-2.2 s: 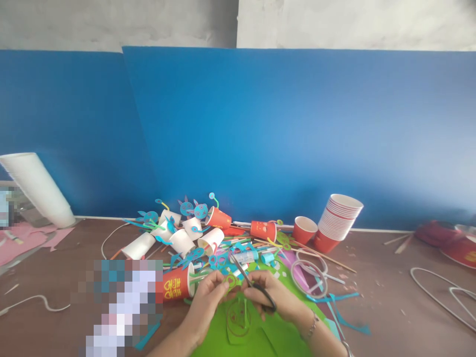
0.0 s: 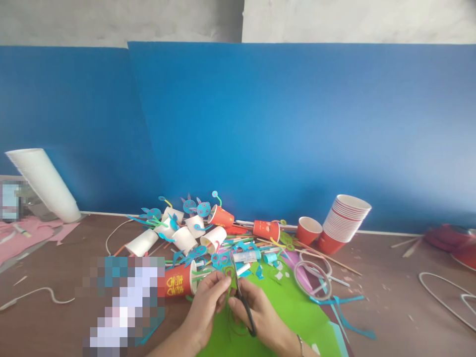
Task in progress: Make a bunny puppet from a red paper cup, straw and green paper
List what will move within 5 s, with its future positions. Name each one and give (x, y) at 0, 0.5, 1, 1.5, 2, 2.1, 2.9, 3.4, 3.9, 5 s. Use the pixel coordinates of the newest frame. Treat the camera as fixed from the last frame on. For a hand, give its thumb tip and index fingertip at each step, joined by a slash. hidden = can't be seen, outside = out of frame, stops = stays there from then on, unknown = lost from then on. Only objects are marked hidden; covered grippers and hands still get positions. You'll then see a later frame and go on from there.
left hand: (232, 276)/(223, 291) (231, 276)/(223, 289) (231, 275)/(224, 288) (229, 274)/(223, 286) (230, 273)/(225, 284) stops

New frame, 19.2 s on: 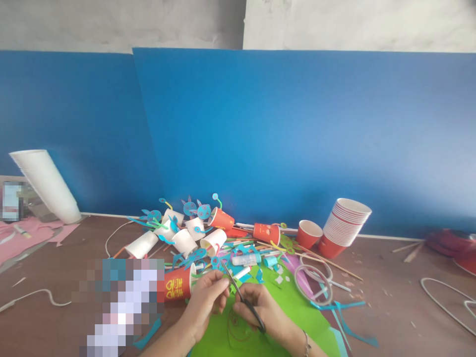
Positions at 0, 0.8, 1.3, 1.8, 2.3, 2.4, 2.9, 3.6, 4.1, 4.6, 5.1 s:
black-handled scissors: (241, 296) (242, 297) (244, 300) (255, 281) (252, 285) (253, 285) (255, 284) (241, 293) stops
small green paper cutout: (228, 281) (228, 281) (227, 283) (217, 277) (220, 284) (228, 288) (235, 282) (230, 274) stops
left hand: (232, 279)/(225, 289) (232, 284)/(224, 290) (232, 285)/(225, 290) (217, 276)/(220, 278) (225, 273)/(219, 298) (230, 274)/(229, 297) (236, 283)/(228, 292) (232, 277)/(223, 293) (234, 280)/(224, 296) (234, 281)/(229, 294) (234, 282)/(228, 294)
right hand: (229, 311)/(239, 309) (231, 311)/(240, 311) (237, 314)/(243, 314) (248, 282)/(246, 273) (247, 284)/(244, 275) (246, 285)/(244, 276) (242, 283)/(244, 272) (230, 305)/(232, 301) (233, 301)/(233, 304) stops

